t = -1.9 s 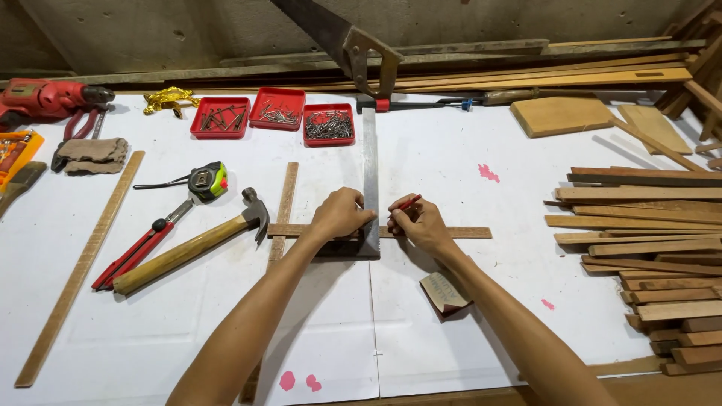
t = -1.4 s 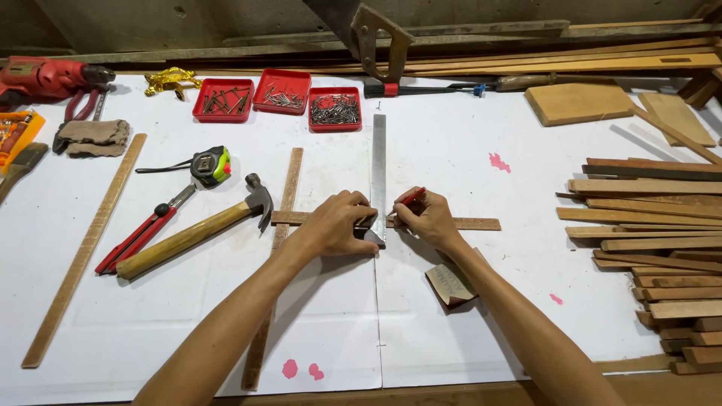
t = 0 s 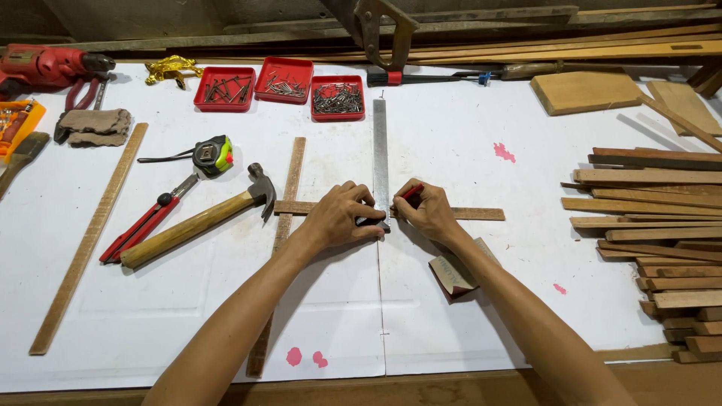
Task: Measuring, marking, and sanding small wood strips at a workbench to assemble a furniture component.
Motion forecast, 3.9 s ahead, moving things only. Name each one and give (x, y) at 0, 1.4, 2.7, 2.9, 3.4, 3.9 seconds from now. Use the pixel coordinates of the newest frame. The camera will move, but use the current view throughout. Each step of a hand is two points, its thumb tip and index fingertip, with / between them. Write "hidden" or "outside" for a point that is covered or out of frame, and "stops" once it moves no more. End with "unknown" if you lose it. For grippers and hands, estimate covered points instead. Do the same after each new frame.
metal try square: (381, 180) (379, 179) (380, 178) (379, 177) (378, 180) (428, 171)
red pencil: (407, 194) (408, 192) (404, 172) (397, 179) stops
left hand: (382, 238)/(382, 219) (381, 237)/(381, 216) (382, 235)/(381, 216) (381, 235)/(379, 215) (376, 238)/(370, 216) (420, 239)/(418, 215)
right hand: (396, 198)/(398, 201) (395, 197)/(396, 200) (393, 189)/(406, 160) (394, 186)/(407, 166) (400, 193)/(400, 180) (435, 186)/(441, 165)

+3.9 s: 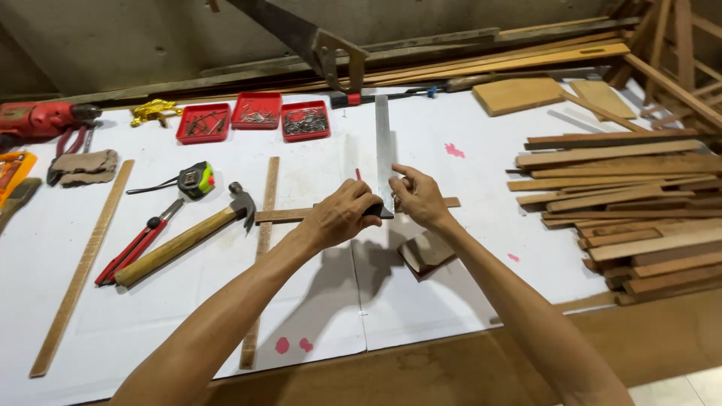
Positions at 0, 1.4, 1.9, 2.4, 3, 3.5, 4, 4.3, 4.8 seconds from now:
metal try square: (384, 169) (494, 202) (495, 219) stops
thin wood strip: (359, 210) (359, 210) (365, 209) (369, 201) (289, 244) (288, 257) stops
left hand: (381, 226)/(377, 206) (448, 237)/(448, 229) (360, 216)/(354, 208) (356, 216)/(354, 211) (276, 245)/(272, 239) (260, 256)/(251, 246) (258, 264)/(243, 251) (261, 268)/(247, 262) (257, 270)/(253, 258)
right hand: (390, 181)/(395, 164) (461, 219)/(463, 209) (396, 213)/(395, 204) (389, 189)/(387, 180) (282, 222)/(289, 186) (276, 233)/(284, 207) (273, 242)/(281, 211) (270, 244)/(274, 216) (267, 245)/(277, 217)

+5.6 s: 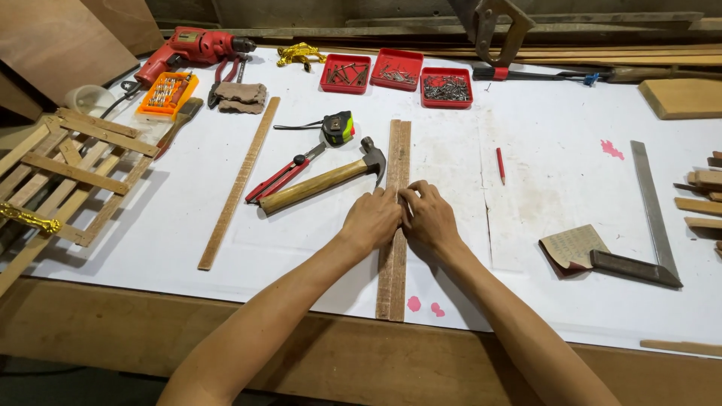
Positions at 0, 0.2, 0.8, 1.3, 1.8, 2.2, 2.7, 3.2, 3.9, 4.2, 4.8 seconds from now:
thin wood strip: (402, 220) (387, 201) stops
thin wood strip: (389, 220) (375, 201) stops
thin wood strip: (243, 178) (243, 178) (232, 170) (236, 167) (229, 161) (249, 152) (363, 143) (446, 184) (474, 180) (476, 180) (480, 179)
left hand: (393, 220)/(383, 216) (388, 219)/(385, 206) (229, 185)/(223, 179) (221, 154)/(204, 151) (206, 140)/(208, 159) (216, 140)/(239, 136) (358, 124)/(376, 122) (472, 163)/(464, 158) (478, 179)/(479, 175) (483, 177)/(481, 175) (481, 182)/(474, 181)
right hand: (402, 206)/(403, 194) (395, 203)/(400, 196) (266, 180)/(250, 160) (231, 140)/(226, 136) (236, 149)/(203, 118) (259, 153)/(221, 103) (393, 145)/(371, 90) (481, 164)/(468, 132) (508, 185)/(508, 178) (509, 185)/(511, 176) (510, 187)/(513, 185)

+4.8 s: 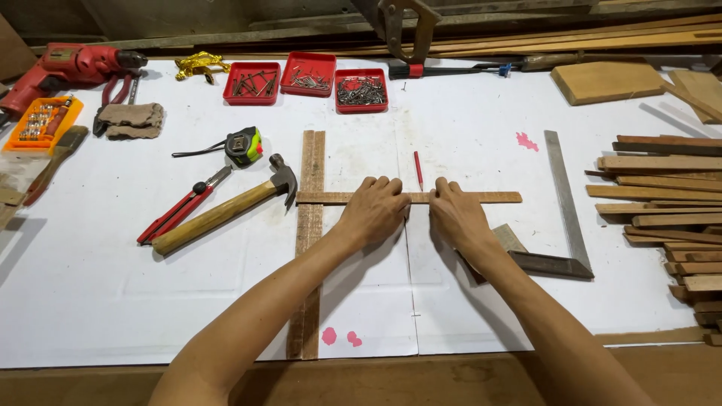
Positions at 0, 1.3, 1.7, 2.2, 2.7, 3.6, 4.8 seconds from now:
black and green tape measure: (244, 145) (244, 145) (236, 141) (244, 143) (230, 139) (413, 181) (420, 188)
left hand: (405, 207)/(400, 206) (216, 173)/(197, 134) (230, 151)/(207, 108) (233, 157)/(216, 123) (208, 155)/(204, 123) (430, 204)/(431, 182) (456, 190)/(440, 198)
right hand: (438, 207)/(441, 204) (252, 159)/(240, 129) (243, 137)/(238, 114) (243, 131)/(242, 121) (223, 134)/(221, 119) (449, 186)/(455, 181) (518, 188)/(523, 184)

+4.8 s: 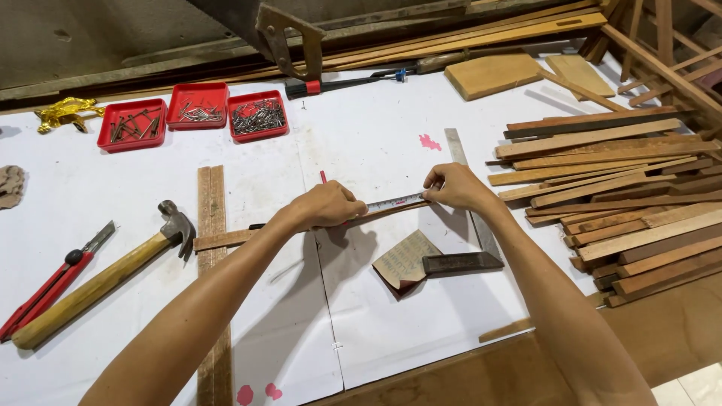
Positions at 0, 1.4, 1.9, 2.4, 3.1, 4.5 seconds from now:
black and green tape measure: (338, 210) (274, 232) stops
left hand: (363, 211)/(351, 220) (292, 233)/(273, 242) (298, 230)/(278, 238) (297, 230)/(277, 240) (298, 229)/(275, 232) (303, 230)/(279, 238)
right hand: (425, 196)/(430, 191) (407, 212)/(412, 212) (333, 225)/(341, 217) (329, 201)/(346, 190) (319, 199)/(322, 198) (322, 198)/(324, 197)

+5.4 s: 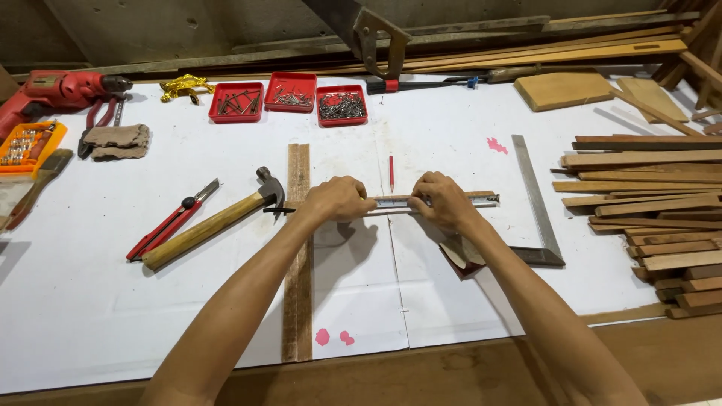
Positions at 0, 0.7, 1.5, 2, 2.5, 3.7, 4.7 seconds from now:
black and green tape measure: (350, 206) (367, 205) (327, 198) (370, 211) (319, 209) (187, 149) (197, 146)
left hand: (370, 208)/(360, 207) (374, 219)/(372, 192) (337, 210)/(338, 194) (377, 225)/(390, 175) (332, 217)/(335, 168) (203, 158)/(184, 134) (208, 165)/(191, 141)
right hand: (410, 203)/(416, 202) (398, 199)/(410, 203) (419, 198)/(426, 201) (383, 209)/(386, 195) (337, 210)/(331, 190) (216, 164)/(193, 120) (217, 165)/(210, 132)

